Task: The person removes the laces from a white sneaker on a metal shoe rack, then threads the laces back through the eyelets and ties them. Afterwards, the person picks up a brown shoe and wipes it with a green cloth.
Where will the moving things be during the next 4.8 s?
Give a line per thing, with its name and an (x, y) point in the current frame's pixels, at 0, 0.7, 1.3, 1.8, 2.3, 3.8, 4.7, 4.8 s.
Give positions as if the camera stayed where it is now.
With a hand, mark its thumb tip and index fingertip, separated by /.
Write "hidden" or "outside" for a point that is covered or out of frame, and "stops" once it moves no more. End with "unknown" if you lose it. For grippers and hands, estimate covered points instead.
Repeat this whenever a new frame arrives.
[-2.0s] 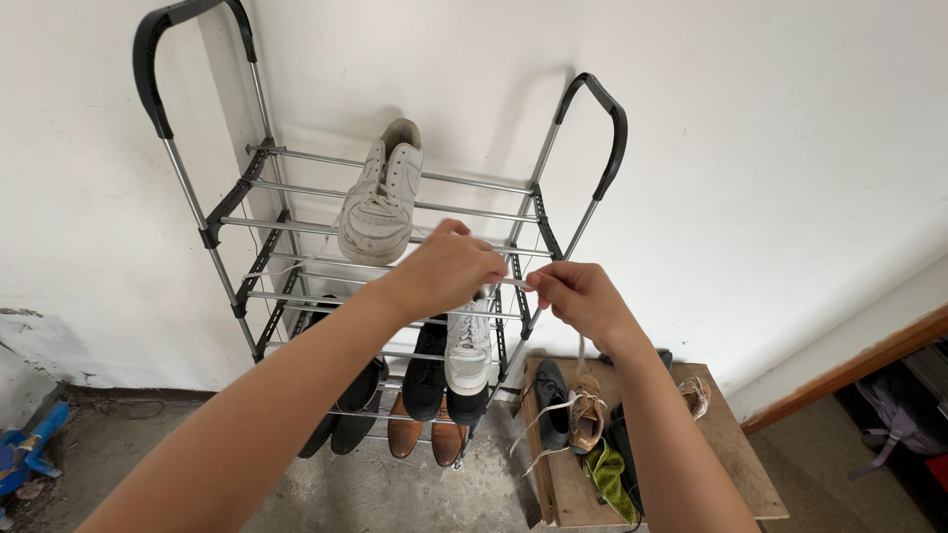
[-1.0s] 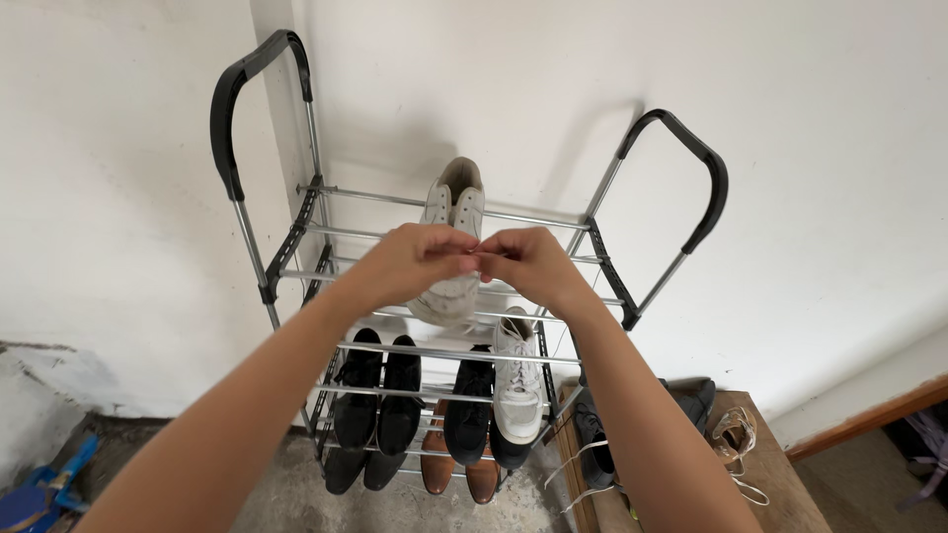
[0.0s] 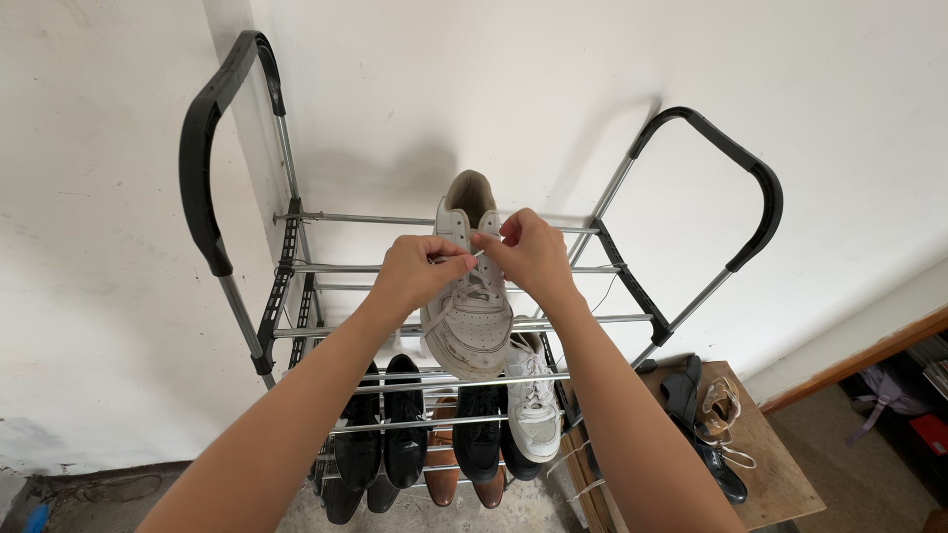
white shoelace: (459, 275) (484, 267) (473, 281) (511, 276) (474, 283) (478, 283) (472, 281) (470, 282)
left hand: (470, 263)/(466, 262) (470, 262)/(470, 266) (473, 271)/(473, 265) (474, 252)/(465, 260) (464, 234)/(468, 258) (463, 290)/(465, 272) (464, 257)/(464, 275) (460, 254)/(465, 270)
right hand: (474, 238)/(505, 241) (504, 238)/(527, 204) (497, 245)/(496, 240) (592, 242)/(577, 252) (483, 277)/(495, 276) (498, 258)/(505, 281) (491, 254)/(495, 274) (493, 259)/(506, 279)

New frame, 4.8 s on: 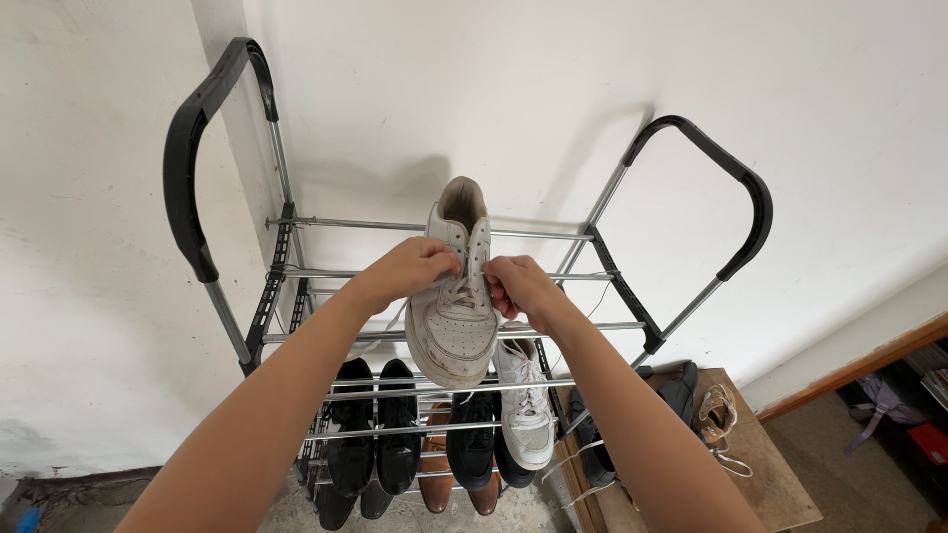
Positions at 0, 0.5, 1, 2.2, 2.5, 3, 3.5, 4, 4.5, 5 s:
scuffed white sneaker: (453, 289) (450, 296) (455, 294) (479, 310) stops
white shoelace: (462, 289) (456, 292) (458, 291) (527, 359) (524, 367) (563, 369) (613, 401) (584, 379) (518, 332) (475, 295)
left hand: (452, 261)/(457, 277) (436, 285)/(426, 285) (434, 262)/(424, 285) (505, 313)/(507, 318) (539, 379)/(530, 382) (539, 390)/(544, 354) (607, 404)/(603, 388) (588, 417)/(584, 399) (503, 312)/(488, 298) (414, 259)/(388, 235)
right hand: (486, 266)/(498, 286) (478, 273)/(480, 280) (486, 267)/(489, 292) (569, 382)/(545, 374) (525, 347)/(517, 337) (583, 374)/(567, 360) (612, 394)/(599, 377) (600, 326)/(555, 348) (557, 369)/(537, 336) (550, 340)/(540, 337)

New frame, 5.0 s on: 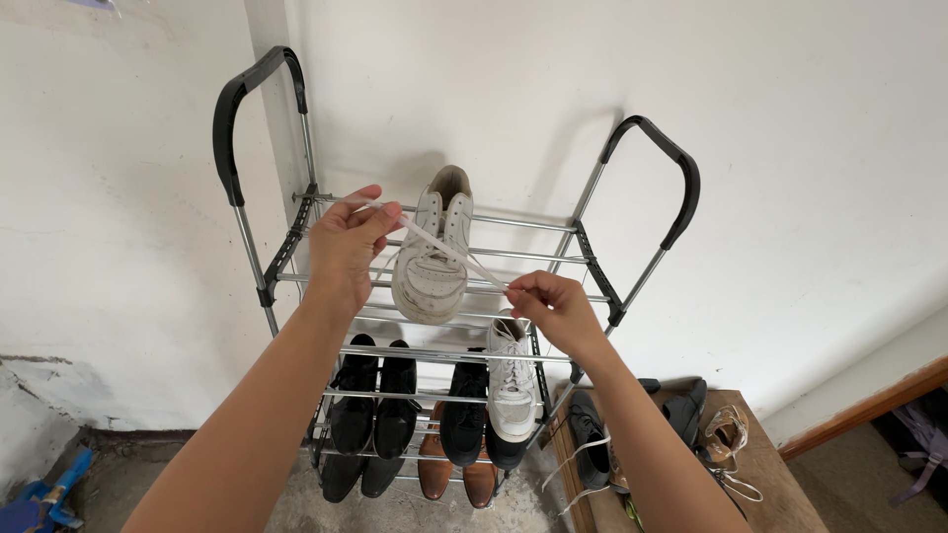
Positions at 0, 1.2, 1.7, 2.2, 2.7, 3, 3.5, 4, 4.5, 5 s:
white shoelace: (449, 249) (448, 234) (446, 243) (439, 244) (436, 243) (435, 243) (438, 240) (436, 246) (434, 246) (402, 231)
left hand: (396, 209)/(379, 194) (447, 208)/(420, 210) (439, 207)/(419, 216) (428, 210)/(427, 212) (424, 209)/(424, 214) (424, 208)/(424, 214) (426, 207)/(428, 213) (418, 210)/(424, 215) (426, 229)/(426, 226) (351, 149)/(336, 150)
right hand: (514, 295)/(508, 294) (464, 213)/(459, 218) (461, 225)/(457, 231) (452, 232)/(452, 238) (444, 234)/(446, 240) (443, 232)/(446, 239) (445, 233)/(449, 242) (444, 232)/(446, 233) (438, 232)/(442, 229) (469, 211)/(452, 217)

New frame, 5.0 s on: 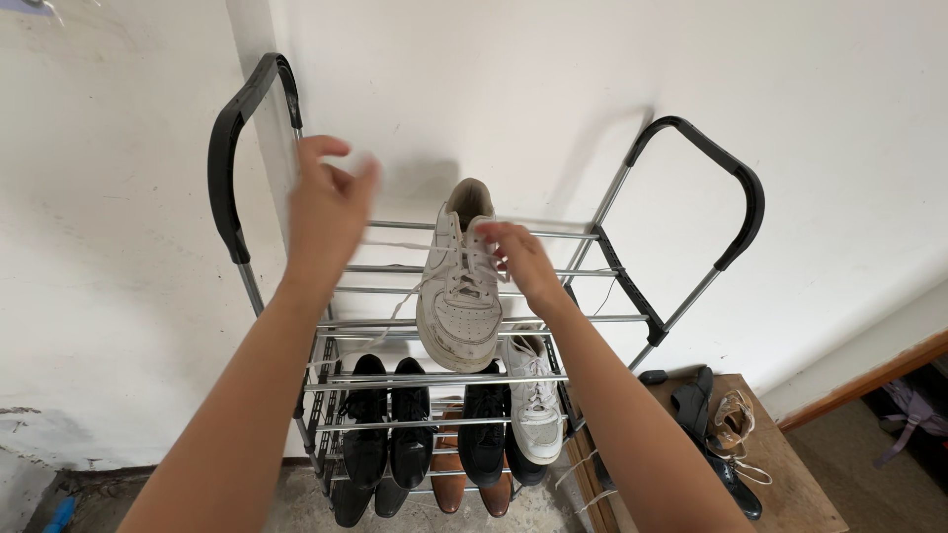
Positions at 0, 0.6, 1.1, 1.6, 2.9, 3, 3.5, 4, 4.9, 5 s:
scuffed white sneaker: (462, 281) (463, 277) (459, 276) (457, 285) (459, 287) (461, 287) (463, 288) (470, 279) (527, 324) (527, 324)
white shoelace: (430, 259) (433, 238) (449, 261) (455, 274) (452, 280) (452, 280) (467, 281) (469, 275) (510, 303) (525, 317)
left hand: (370, 173)/(350, 174) (394, 203)/(411, 214) (439, 242)/(437, 239) (447, 263)/(437, 260) (453, 260)/(449, 268) (453, 262)/(449, 267) (450, 264)/(446, 261) (455, 273)/(444, 260) (521, 328)/(513, 342) (521, 348)/(513, 360)
right hand: (498, 230)/(476, 235) (468, 300)/(468, 290) (469, 287)/(472, 283) (473, 233)/(473, 227) (468, 263)/(461, 266) (469, 265)/(461, 266) (475, 270)/(477, 265) (483, 267)/(481, 250) (486, 303)/(487, 264) (520, 293)/(508, 266)

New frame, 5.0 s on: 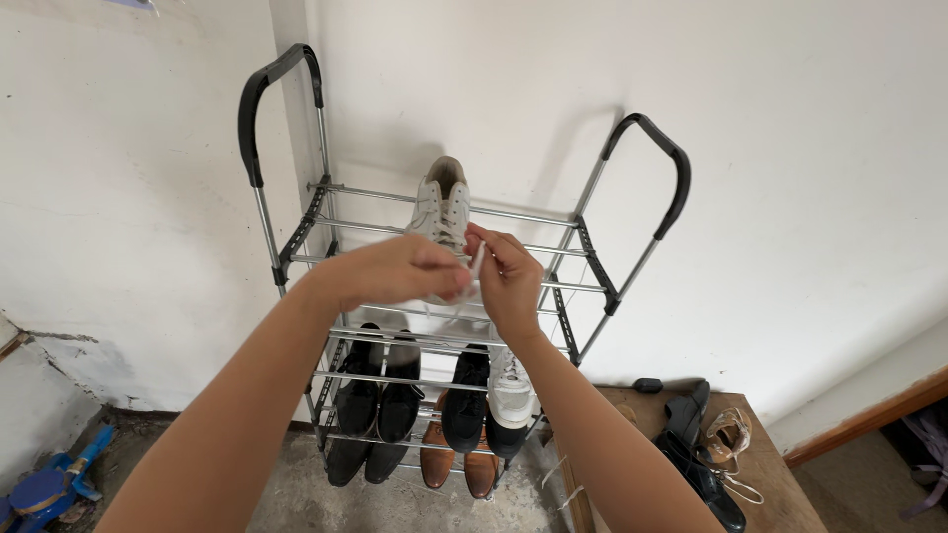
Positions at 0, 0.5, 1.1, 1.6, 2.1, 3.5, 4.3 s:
scuffed white sneaker: (440, 222) (440, 222) (440, 222) (440, 222) (440, 222) (436, 247) (440, 245)
white shoelace: (477, 264) (527, 266) (564, 255) (487, 257) (450, 273) (456, 240) (471, 228)
left hand: (465, 280)/(462, 296) (457, 246)/(476, 232) (535, 275)/(537, 271) (489, 200)/(473, 197) (451, 191)/(426, 175) (447, 223)/(451, 222) (434, 224)/(427, 211)
right hand: (480, 248)/(470, 224) (556, 265)/(541, 250) (608, 219)/(573, 224) (490, 303)/(479, 291) (461, 368)/(452, 362) (473, 206)/(469, 221) (523, 220)/(517, 220)

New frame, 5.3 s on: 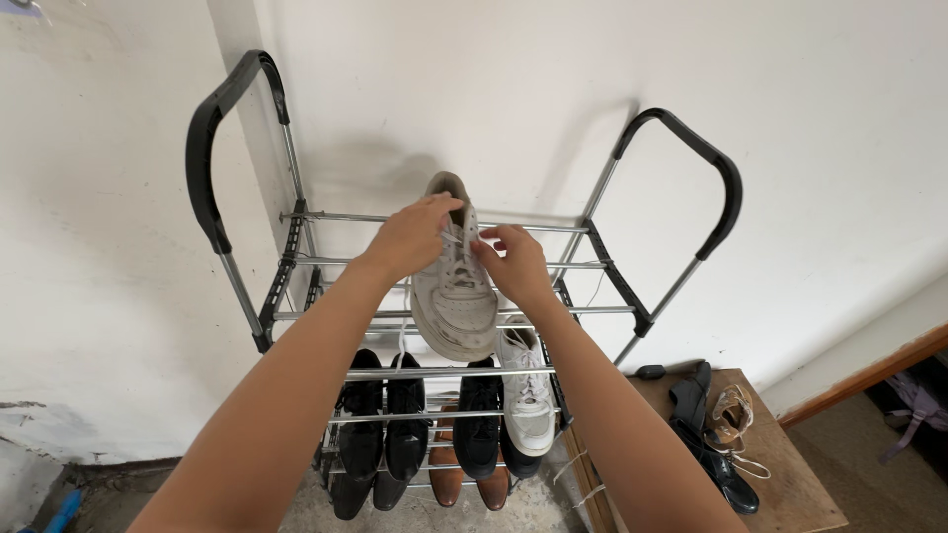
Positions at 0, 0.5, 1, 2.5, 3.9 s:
white shoelace: (467, 259) (473, 272) (493, 259) (458, 265) (447, 206)
left hand: (433, 230)/(459, 199) (447, 190)/(454, 213) (459, 228)/(458, 213) (428, 241)/(418, 243) (396, 153)/(406, 145)
right hand: (475, 243)/(484, 236) (492, 264)/(494, 261) (527, 245)/(527, 238) (480, 237)/(476, 249) (501, 251)/(489, 252)

